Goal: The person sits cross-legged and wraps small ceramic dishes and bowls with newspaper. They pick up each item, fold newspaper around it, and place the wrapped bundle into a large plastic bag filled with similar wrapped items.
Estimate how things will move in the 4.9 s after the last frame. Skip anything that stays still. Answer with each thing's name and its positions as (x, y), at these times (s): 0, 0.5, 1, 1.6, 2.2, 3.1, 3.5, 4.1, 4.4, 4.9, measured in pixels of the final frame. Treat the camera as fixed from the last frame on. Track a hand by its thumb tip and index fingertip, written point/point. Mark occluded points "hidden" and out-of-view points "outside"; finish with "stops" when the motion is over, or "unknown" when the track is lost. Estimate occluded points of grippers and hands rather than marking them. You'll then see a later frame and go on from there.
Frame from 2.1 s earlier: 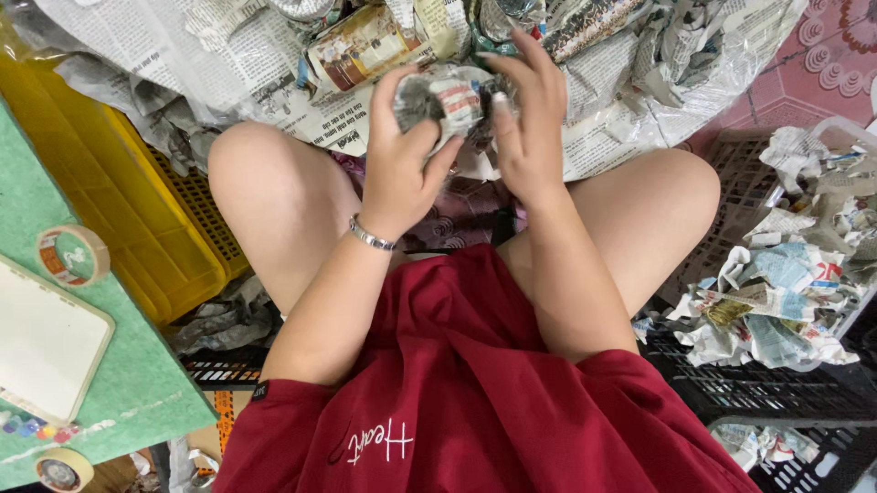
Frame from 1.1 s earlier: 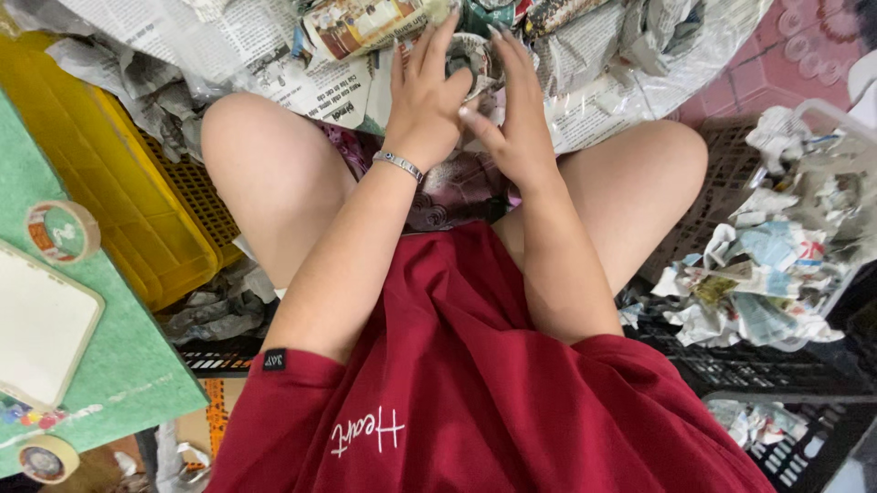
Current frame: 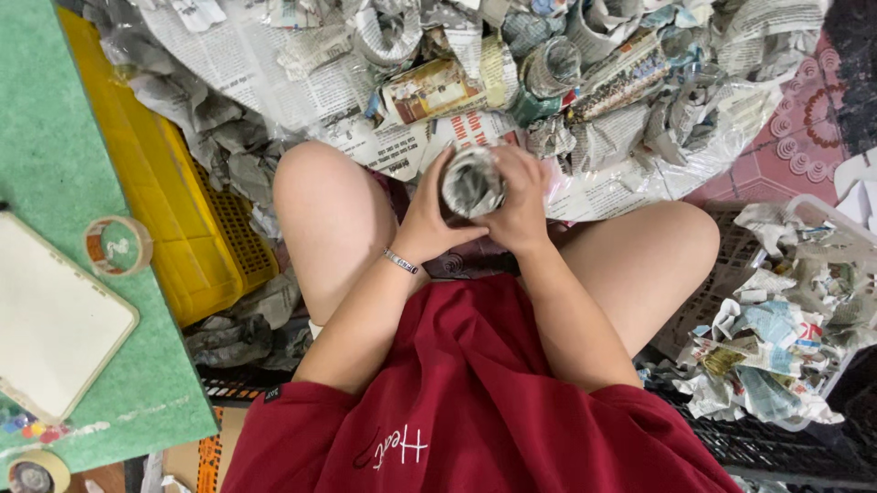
newspaper-wrapped cylindrical bundle: (471, 183) (461, 199) (315, 87) (303, 28) (301, 21) (297, 7) stops
left hand: (483, 230)/(447, 151) (478, 238)/(465, 168) (364, 104)/(310, 78) (349, 52)/(265, 15) (410, 41)/outside outside outside outside outside outside
right hand: (469, 200)/(498, 159) (463, 234)/(481, 169) (484, 214)/(506, 149) (483, 204)/(485, 165) (541, 169)/(544, 147) outside outside outside outside outside

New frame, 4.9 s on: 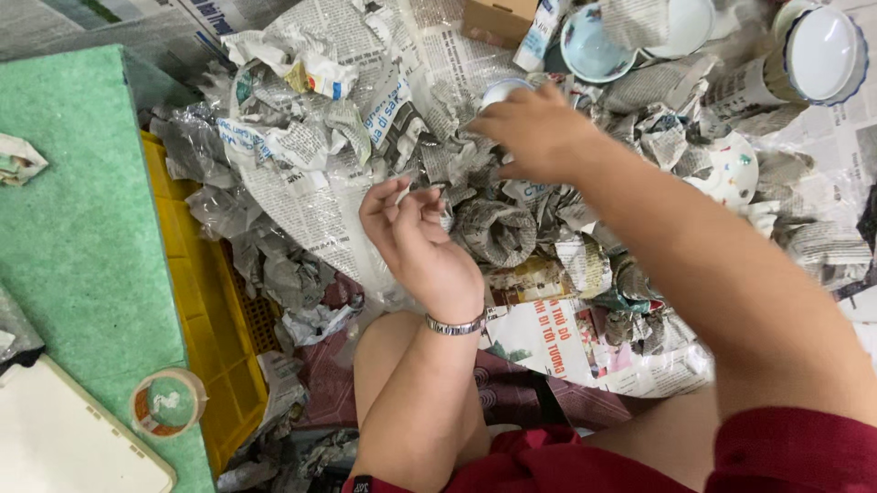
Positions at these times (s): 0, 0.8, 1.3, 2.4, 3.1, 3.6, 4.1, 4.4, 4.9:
long creased newspaper sheet: (658, 85) (658, 85) (658, 85) hidden (714, 285) (632, 339) (668, 323) (726, 313) (649, 333)
left hand: (404, 203)/(387, 185) (432, 182)/(430, 172) (450, 177)/(451, 168) (473, 172)/(478, 164) (662, 317)/(668, 293) (616, 304)/(630, 287) (633, 370)/(624, 350) (637, 352)/(618, 358) (628, 322)/(634, 307)
right hand: (505, 169)/(482, 124) (582, 118)/(599, 98) (569, 97)/(577, 91) (726, 36)/(730, 46) (777, 274)/(759, 268) (664, 379)/(681, 287) (701, 301)/(714, 272) (811, 279)/(807, 256) (706, 292)/(700, 257)

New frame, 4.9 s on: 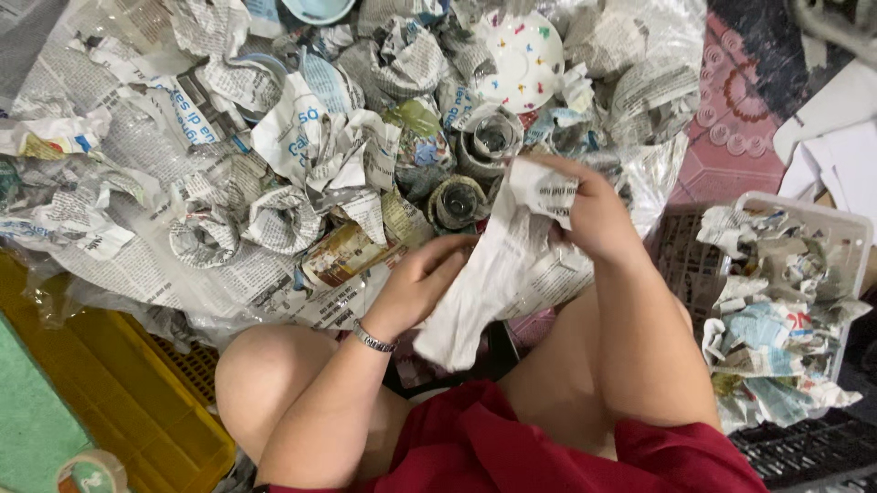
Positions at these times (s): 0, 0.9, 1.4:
long creased newspaper sheet: (500, 260) (552, 77) (443, 70)
crumpled newspaper wad: (359, 153) (359, 153) (321, 116)
left hand: (461, 259)/(472, 241) (422, 243)/(410, 201) (378, 193)/(353, 150)
right hand: (543, 200)/(528, 168) (543, 154)/(603, 78) (537, 146)/(589, 82)

